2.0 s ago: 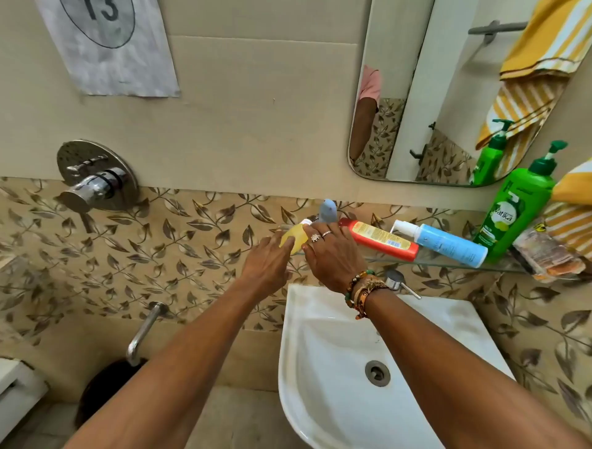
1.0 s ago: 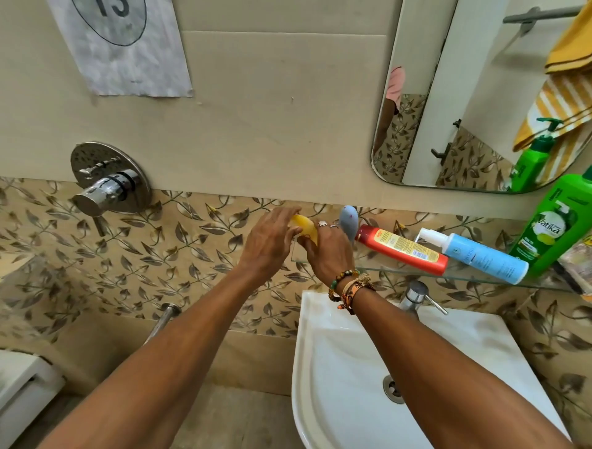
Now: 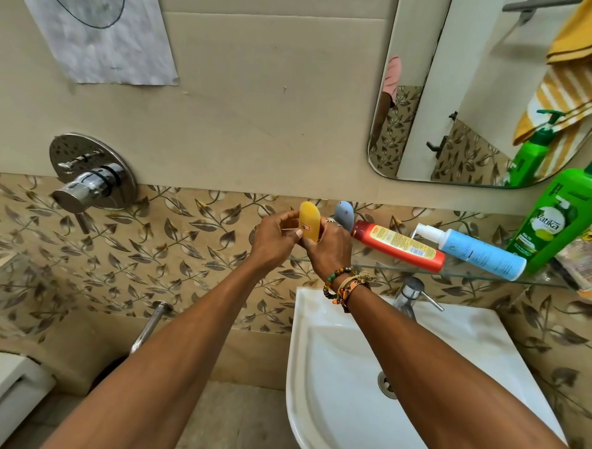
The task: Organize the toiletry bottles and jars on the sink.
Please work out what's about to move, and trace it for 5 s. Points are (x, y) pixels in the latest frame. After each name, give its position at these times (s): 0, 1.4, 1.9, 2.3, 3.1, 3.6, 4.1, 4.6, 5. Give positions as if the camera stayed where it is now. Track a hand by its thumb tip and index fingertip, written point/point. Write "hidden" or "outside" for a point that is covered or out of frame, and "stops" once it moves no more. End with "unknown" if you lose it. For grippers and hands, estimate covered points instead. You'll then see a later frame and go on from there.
small yellow tube: (310, 222) hidden hidden (313, 242) (312, 225) (314, 219) (311, 221) stops
small grey-blue tube: (344, 218) (344, 218) (347, 230) (345, 229) (342, 225) (343, 224) (349, 227) stops
red bottle: (400, 245) (400, 245) (400, 245) (400, 245) (400, 245) (400, 245) (383, 238) (390, 243) (385, 242)
left hand: (300, 233)/(299, 211) (334, 218)/(348, 176) (338, 215)/(357, 196) (344, 208)/(352, 201) (327, 237)/(317, 201) (337, 237)/(312, 180) (359, 218)/(361, 181) (396, 256)/(401, 235) (382, 249)/(380, 242)
right hand: (298, 230)/(308, 230) (373, 216)/(391, 193) (357, 227)/(366, 225) (346, 234)/(352, 229) (339, 228)/(346, 226) (336, 230)/(353, 215) (417, 226)/(418, 214) (395, 261)/(411, 248) (401, 261)/(409, 246)

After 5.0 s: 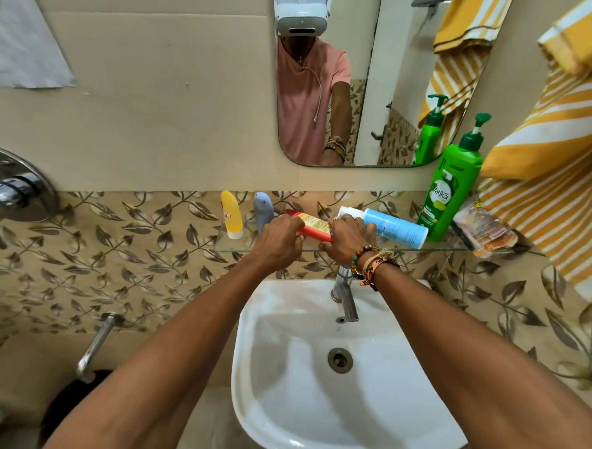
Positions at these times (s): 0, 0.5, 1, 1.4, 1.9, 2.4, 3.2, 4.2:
red bottle: (314, 227) (312, 213) (311, 192) (306, 193) (310, 189) (310, 189) (308, 195) (308, 195)
light blue pump bottle: (389, 227) (389, 227) (389, 227) (389, 227) (389, 227) (389, 227) (380, 224) (374, 221)
left hand: (302, 232)/(301, 226) (328, 215)/(305, 213) (332, 202)/(304, 176) (326, 204)/(300, 177) (328, 199)/(303, 173) (323, 200)/(289, 171) (355, 236)/(362, 206) (361, 232)/(354, 228)
right hand: (323, 242)/(331, 228) (324, 235)/(330, 236) (313, 222)/(317, 217) (308, 223)/(311, 218) (312, 218)/(313, 215) (310, 226)/(325, 204) (379, 233)/(393, 210) (378, 234)/(388, 219)

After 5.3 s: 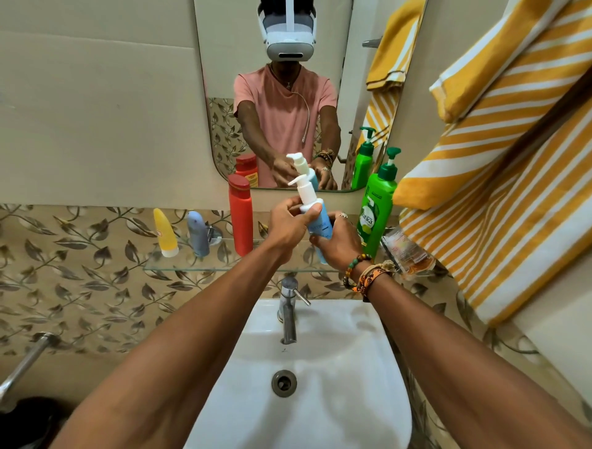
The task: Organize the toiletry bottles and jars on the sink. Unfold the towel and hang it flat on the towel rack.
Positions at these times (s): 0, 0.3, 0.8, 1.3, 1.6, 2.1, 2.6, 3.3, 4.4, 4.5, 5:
green pump bottle: (376, 212) (376, 212) (376, 212) (376, 212) (376, 212) (376, 212) (376, 211) (372, 210) (367, 210) (362, 230) (362, 230)
left hand: (319, 206)/(311, 200) (324, 212)/(315, 199) (325, 217)/(318, 202) (323, 217)/(315, 197) (323, 215)/(299, 191) (351, 198)/(338, 185) (392, 202)/(360, 172) (390, 219)/(360, 182) (382, 221)/(358, 178) (383, 219)/(357, 172) (409, 201)/(390, 162)
right hand: (310, 235)/(323, 221) (305, 236)/(318, 222) (303, 240)/(318, 223) (303, 239)/(318, 222) (303, 245)/(325, 221) (356, 235)/(382, 227) (360, 240)/(385, 230) (363, 240)/(372, 235) (362, 248)/(383, 233) (369, 248)/(388, 237) (409, 248)/(437, 238)

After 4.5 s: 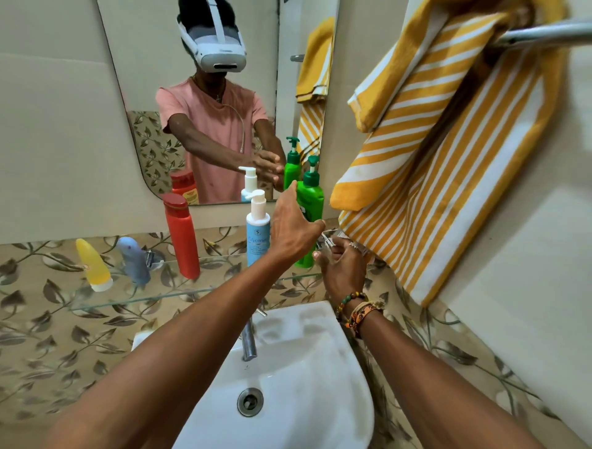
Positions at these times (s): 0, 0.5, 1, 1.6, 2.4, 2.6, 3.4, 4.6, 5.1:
yellow and white striped towel: (439, 148) (439, 148) (439, 148) (439, 148) (439, 148) (406, 145) (392, 155) (472, 187) (456, 190)
left hand: (323, 222)/(294, 181) (339, 205)/(319, 170) (338, 213)/(328, 175) (374, 215)/(375, 138) (415, 126)/(394, 55) (409, 112)/(377, 84) (476, 82)/(474, 72) (413, 64)/(413, 96) (415, 41)/(415, 85)
right hand: (314, 252)/(330, 239) (346, 247)/(369, 235) (358, 234)/(390, 211) (414, 198)/(482, 120) (457, 109)/(538, 26) (473, 67)/outside outside outside outside

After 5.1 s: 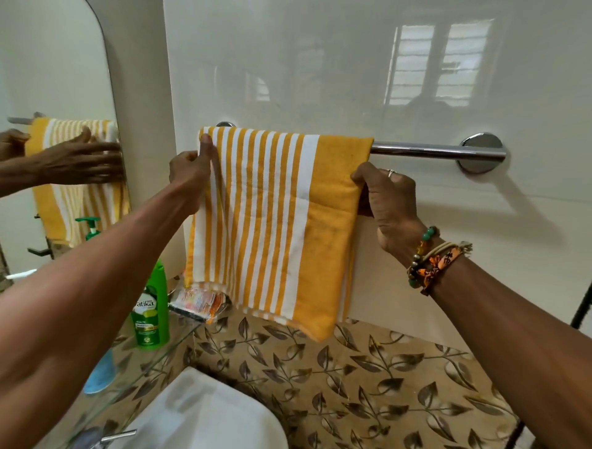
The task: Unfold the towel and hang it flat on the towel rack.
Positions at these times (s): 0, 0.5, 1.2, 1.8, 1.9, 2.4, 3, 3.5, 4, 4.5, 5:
yellow and white striped towel: (278, 227) (276, 222) (292, 227) (320, 226) (323, 227) (320, 227) (320, 226) (328, 234) (347, 237) (341, 236) (341, 236)
left hand: (205, 134)/(211, 160) (205, 131)/(195, 140) (212, 128)/(209, 154) (229, 132)/(220, 147) (232, 133)/(235, 155) (226, 146)/(218, 146) (224, 143)/(220, 148) (340, 221)/(334, 216) (424, 274)/(389, 269) (359, 327)/(353, 332) (381, 339)/(381, 347)
right hand: (352, 169)/(357, 180) (364, 150)/(355, 164) (391, 150)/(384, 174) (439, 155)/(423, 172) (439, 155)/(424, 175) (435, 158)/(426, 168) (434, 166)/(417, 192) (413, 236)/(404, 236) (398, 273)/(408, 254) (383, 311)/(404, 332) (402, 314)/(411, 341)

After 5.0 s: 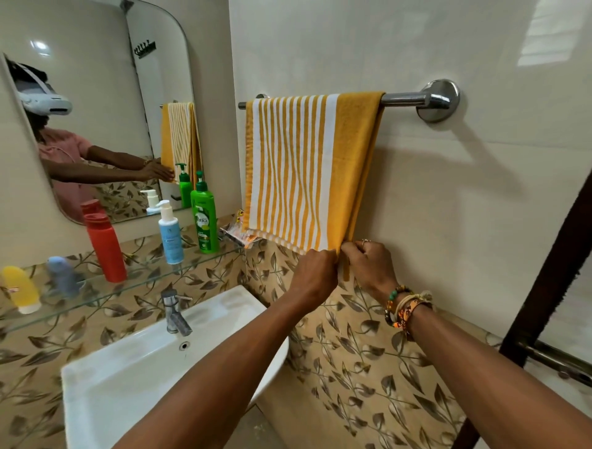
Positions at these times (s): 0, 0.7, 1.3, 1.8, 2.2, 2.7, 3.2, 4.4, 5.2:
yellow and white striped towel: (305, 174) (302, 174) (304, 174) (287, 166) (296, 176) (307, 173) (301, 178) (316, 174) (316, 174)
left hand: (330, 261)/(332, 268) (268, 170)/(257, 169) (263, 168)/(270, 177) (250, 124)/(239, 118) (295, 105)/(300, 89) (277, 111)/(275, 100) (280, 144)/(273, 108) (180, 223)/(150, 186) (167, 220)/(141, 184)
right hand: (345, 241)/(349, 265) (346, 165)/(353, 174) (341, 176)/(351, 179) (336, 134)/(371, 137) (299, 103)/(303, 78) (348, 103)/(373, 90) (296, 144)/(310, 95) (180, 227)/(191, 183) (170, 224)/(179, 185)

